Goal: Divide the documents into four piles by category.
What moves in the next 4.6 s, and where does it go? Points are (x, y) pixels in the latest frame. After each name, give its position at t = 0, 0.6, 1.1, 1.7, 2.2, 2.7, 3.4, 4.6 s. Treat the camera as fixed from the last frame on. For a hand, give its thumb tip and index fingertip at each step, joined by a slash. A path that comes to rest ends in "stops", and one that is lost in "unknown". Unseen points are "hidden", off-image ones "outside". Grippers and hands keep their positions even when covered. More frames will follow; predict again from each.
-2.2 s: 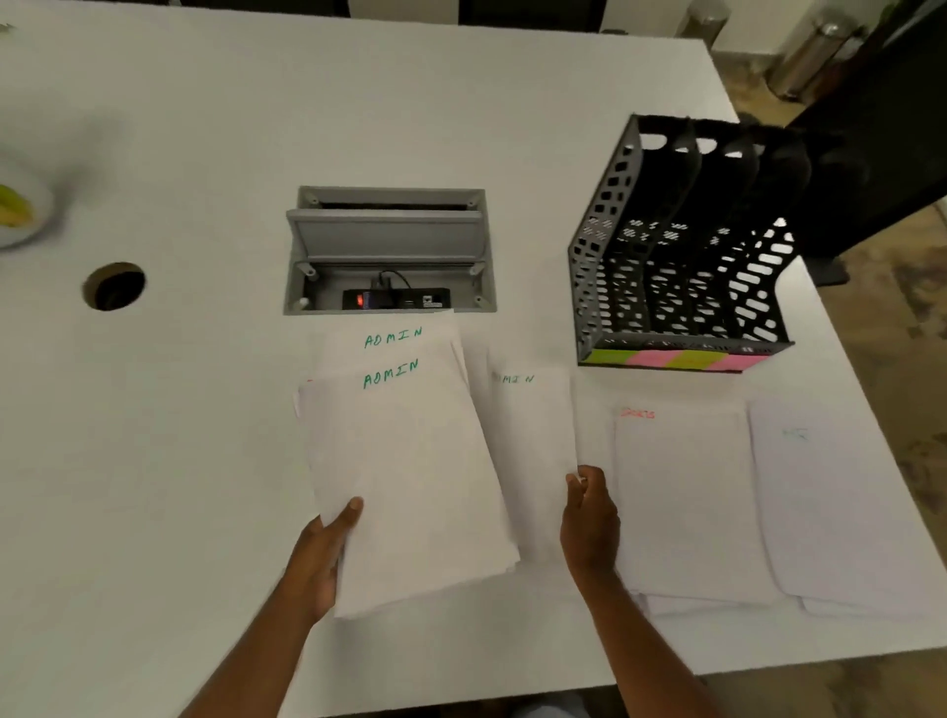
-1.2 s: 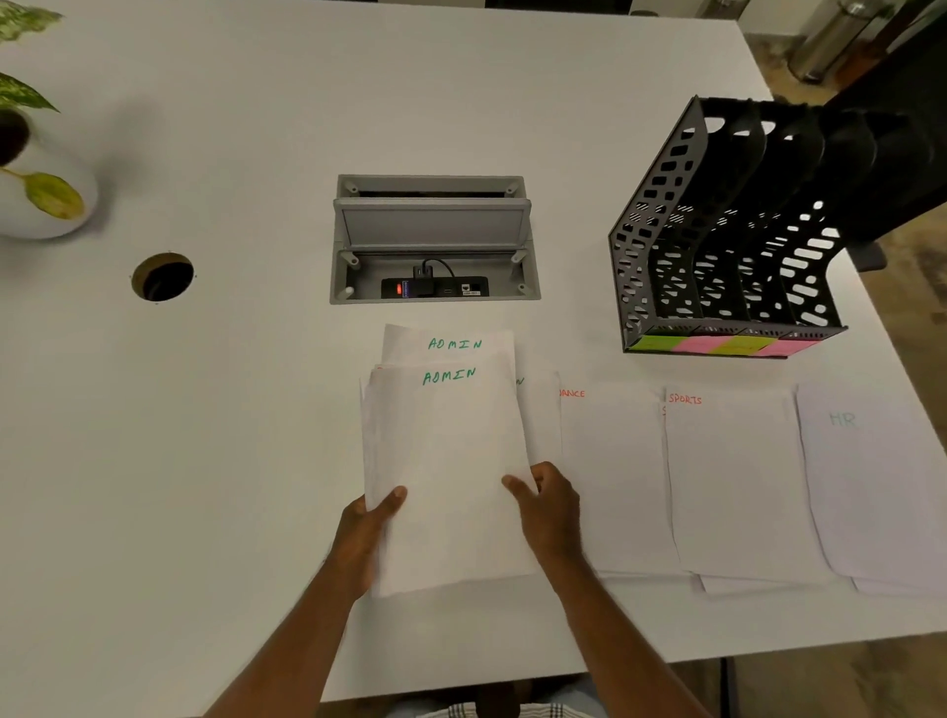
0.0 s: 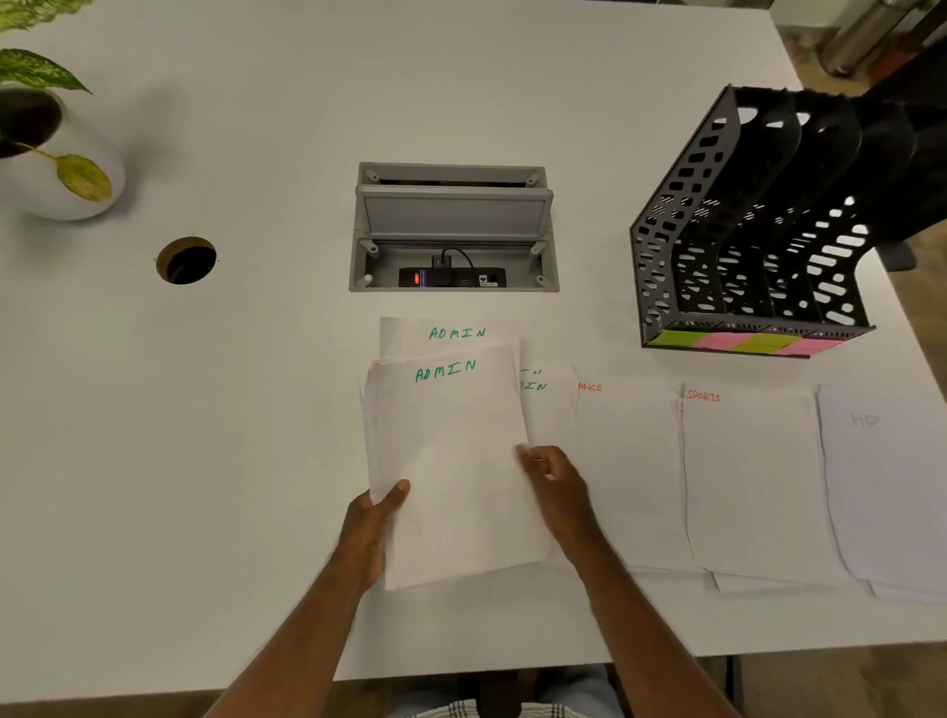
stack of mixed labelled documents: (456, 462) (463, 459) (428, 448) (468, 470) (459, 461) (409, 441) (498, 463) (527, 451)
ADMIN sheet: (456, 466) (466, 462) (554, 465) (559, 421) hidden hidden hidden hidden
ADMIN sheet: hidden hidden (428, 451) (469, 473) (478, 467) (551, 455) hidden hidden
FINANCE sheet: hidden hidden hidden hidden hidden (409, 446) (501, 469) (637, 468)
left hand: (407, 487)/(410, 483) (413, 480)/(417, 477) (392, 478)/(396, 470) (419, 489)/(423, 485) (411, 486)/(419, 485) (372, 482)/(378, 475) (450, 481)/(452, 481) (474, 462)/(478, 459)
right hand: (520, 455)/(531, 465) (556, 458)/(549, 461) (603, 479)/(606, 463) (518, 468)/(537, 462) (546, 462)/(546, 492) (592, 475)/(596, 467) (552, 471)/(568, 464) (659, 491)/(694, 465)

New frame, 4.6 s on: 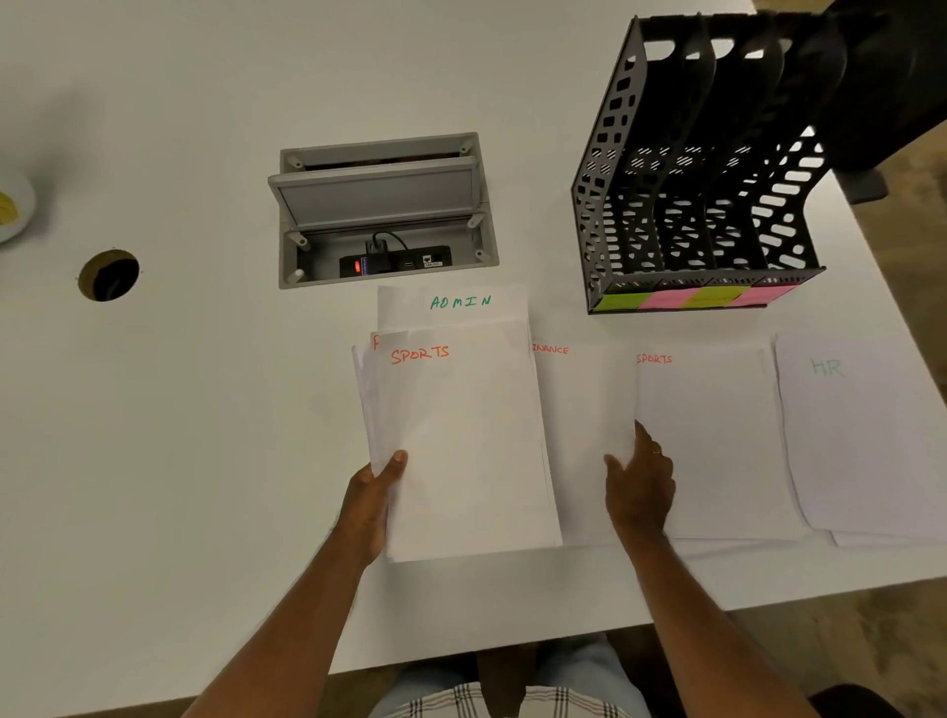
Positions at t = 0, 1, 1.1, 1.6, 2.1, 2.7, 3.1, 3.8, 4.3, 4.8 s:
stack of mixed labelled documents: (463, 437) (546, 429) (562, 430) (580, 433) (546, 434) (418, 445) (418, 446) (424, 442) (421, 447) (413, 464)
SPORTS sheet: (466, 441) (638, 432) (682, 433) (714, 447) stops
FINANCE sheet: hidden (542, 428) (569, 429) (593, 435) (564, 438) (563, 447) (565, 449) hidden hidden hidden
FINANCE sheet: hidden hidden hidden hidden hidden (400, 456) (387, 461) (436, 448) (550, 459) (520, 473)
left hand: (406, 454)/(414, 450) (519, 440)/(520, 440) (522, 438)/(522, 439) (524, 446)/(524, 449) (491, 450)/(495, 453) (367, 467)/(374, 464) (368, 467)/(376, 465) (378, 461)/(387, 460) (366, 476)/(373, 476) (363, 487)/(369, 486)
right hand: (607, 462)/(641, 432) (721, 447)/(708, 452) (755, 451)/(745, 450) (745, 459)/(772, 442) (616, 432)/(640, 461) (627, 462)/(627, 454) (502, 435)/(509, 435) (552, 436)/(544, 437) (611, 474)/(630, 452) (477, 447)/(499, 476)

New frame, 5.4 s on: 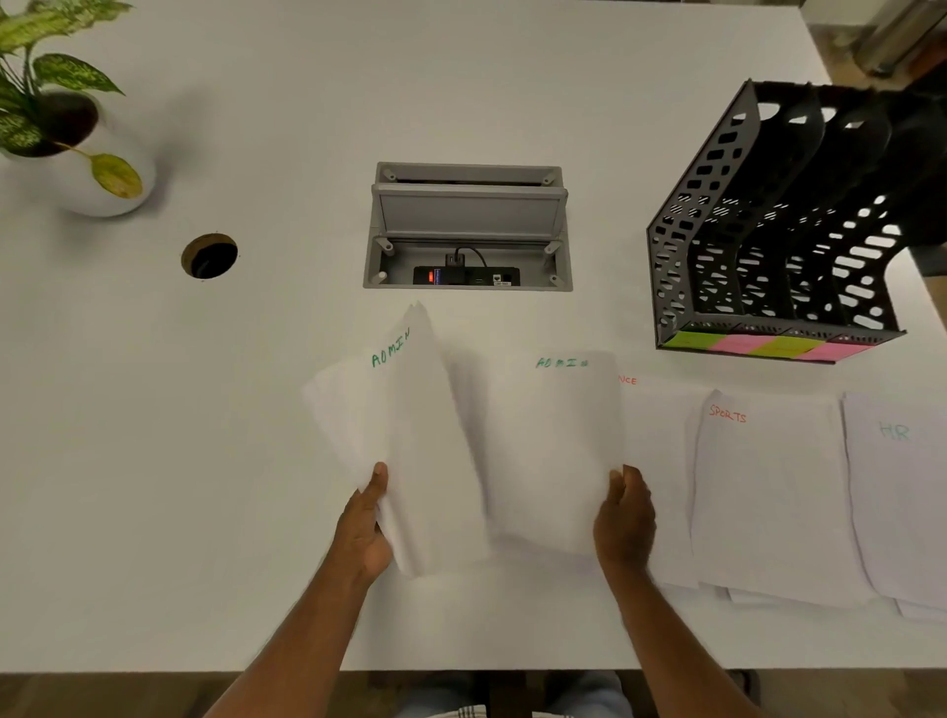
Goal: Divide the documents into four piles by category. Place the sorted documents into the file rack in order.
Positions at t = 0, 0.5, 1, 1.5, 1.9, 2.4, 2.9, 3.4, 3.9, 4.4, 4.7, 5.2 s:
stack of mixed labelled documents: (414, 452) (467, 482) (438, 470) (450, 459) (632, 462) (874, 503) (915, 498) hidden hidden hidden hidden hidden
HR paper pile: (903, 500) (903, 500) (903, 500) (903, 500) (903, 500) (903, 500) (903, 500) (897, 505) (928, 496) outside outside outside
ADMIN sheet: (423, 452) (473, 483) (559, 457) (541, 465) (508, 451) hidden hidden hidden hidden hidden hidden hidden
left hand: (389, 470)/(402, 466) (422, 481)/(419, 481) (408, 467)/(416, 471) (416, 458)/(426, 459) (587, 456)/(593, 456) (821, 490)/(825, 492) (866, 487)/(869, 494) (876, 477)/(867, 481) (884, 482)/(864, 480) outside outside outside
right hand: (618, 479)/(613, 475) (557, 461)/(542, 474) (625, 465)/(619, 467) (571, 469)/(580, 453) (680, 470)/(679, 465) outside outside outside outside outside outside outside

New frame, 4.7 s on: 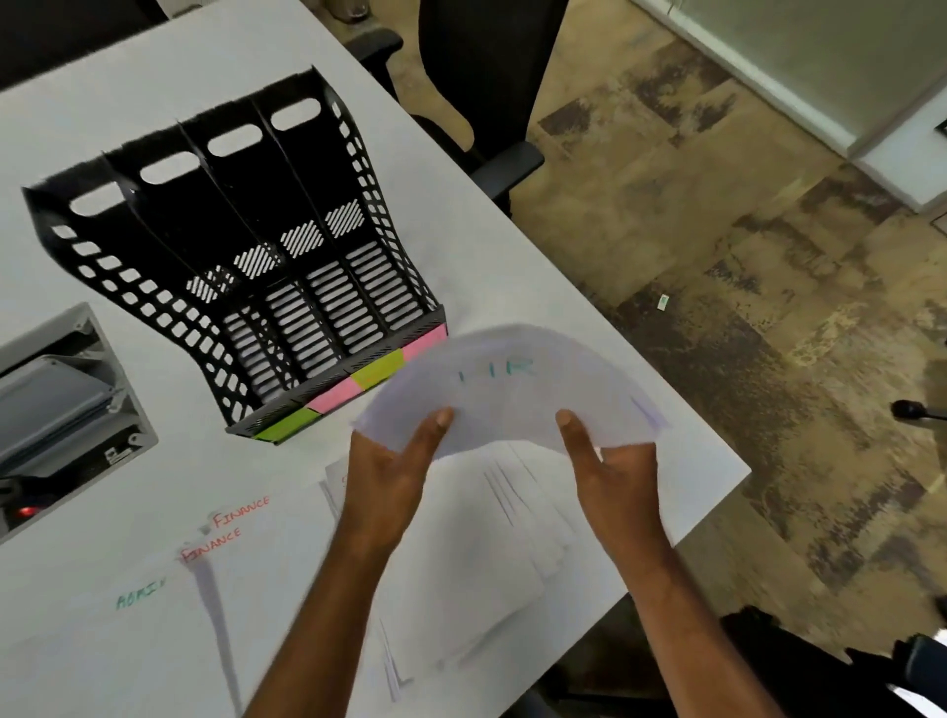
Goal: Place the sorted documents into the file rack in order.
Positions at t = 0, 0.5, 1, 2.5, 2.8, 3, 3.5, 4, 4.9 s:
HR paper pile: (506, 392) (470, 442) (432, 453) (174, 332) stops
SPORTS paper pile: (466, 555) (466, 555) (466, 555) (466, 555) (466, 555) (453, 528) (453, 515) (415, 455) (424, 453)
left hand: (442, 412)/(425, 376) (418, 450)/(404, 424) (377, 461)/(375, 442) (257, 468)/(223, 421) (320, 553)/(299, 517) (373, 584)/(351, 551) (390, 569)/(379, 543) (348, 464)/(343, 440) (377, 484)/(361, 472)
right hand: (567, 414)/(585, 380) (513, 454)/(527, 419) (491, 460)/(482, 447) (210, 377)/(230, 332) (449, 446)/(468, 429) (489, 490)/(535, 476) (471, 488)/(481, 483) (459, 446)/(457, 422) (463, 458)/(457, 455)

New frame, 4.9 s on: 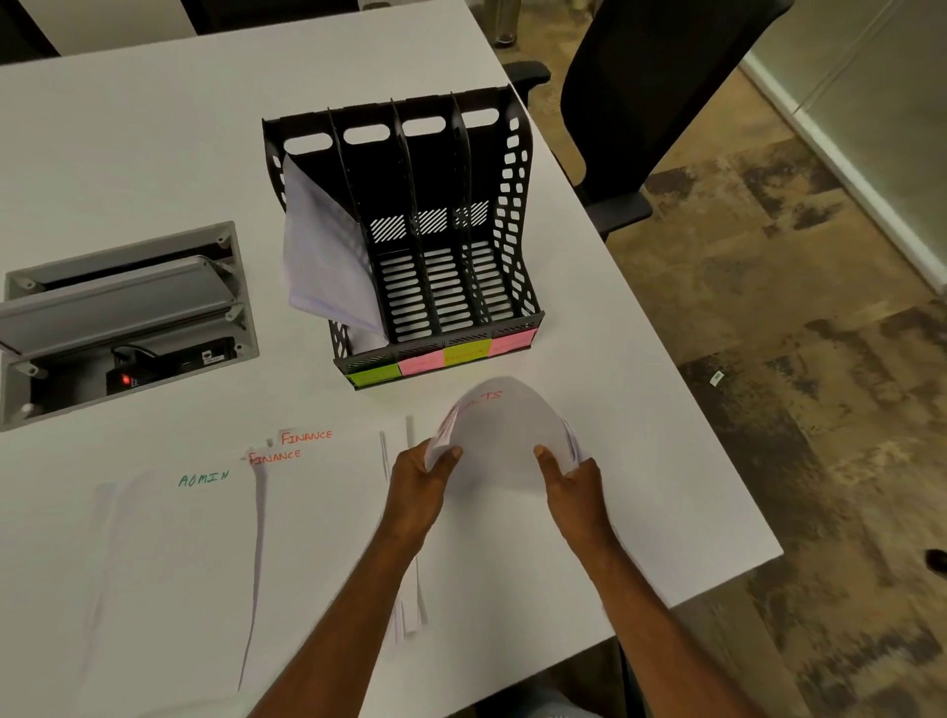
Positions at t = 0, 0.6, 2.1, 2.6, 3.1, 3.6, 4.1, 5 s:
SPORTS paper pile: (500, 432) (495, 296) (391, 268) stops
FINANCE paper pile: (318, 533) (318, 533) (318, 533) (330, 541) (366, 469) (397, 451) (429, 453) (440, 435)
left hand: (458, 443)/(451, 427) (377, 389)/(365, 360) (325, 545)/(294, 516) (336, 543)/(318, 517) (321, 476)/(299, 440) (355, 459)/(341, 428) (369, 465)/(368, 439) (380, 429)/(376, 413)
right hand: (536, 446)/(535, 440) (537, 367)/(553, 340) (417, 513)/(438, 486) (367, 528)/(381, 519) (427, 471)/(432, 458) (446, 461)/(451, 427) (486, 473)/(481, 445) (470, 451)/(482, 425)

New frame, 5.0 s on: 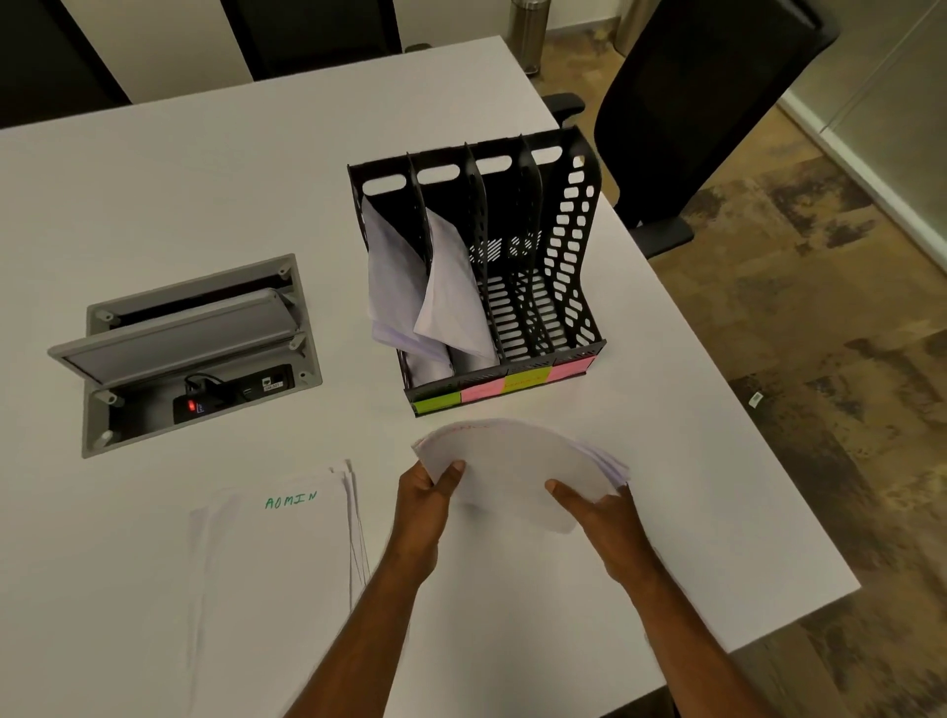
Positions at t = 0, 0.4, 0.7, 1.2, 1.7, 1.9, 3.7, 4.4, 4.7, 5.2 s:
FINANCE paper pile: (518, 466) (600, 287) (568, 219) (512, 297) (503, 302) stops
ADMIN paper pile: (271, 592) (271, 592) (271, 592) (271, 592) (271, 592) (281, 600) (345, 531) (510, 438) (679, 246) (560, 269)
left hand: (459, 460)/(455, 444) (445, 393)/(444, 369) (448, 406)/(443, 374) (436, 411)/(436, 379) (227, 561)/(198, 566) (214, 610)/(171, 624) (294, 547)/(281, 517) (447, 449)/(460, 441) (463, 406)/(455, 374) (462, 421)/(445, 380)
right hand: (549, 483)/(561, 457) (622, 350)/(639, 324) (580, 286)/(593, 276) (526, 326)/(542, 291) (428, 552)/(433, 525) (389, 574)/(394, 549) (390, 545)/(384, 525) (579, 484)/(560, 454) (694, 335)/(721, 311) (583, 307)/(593, 282)

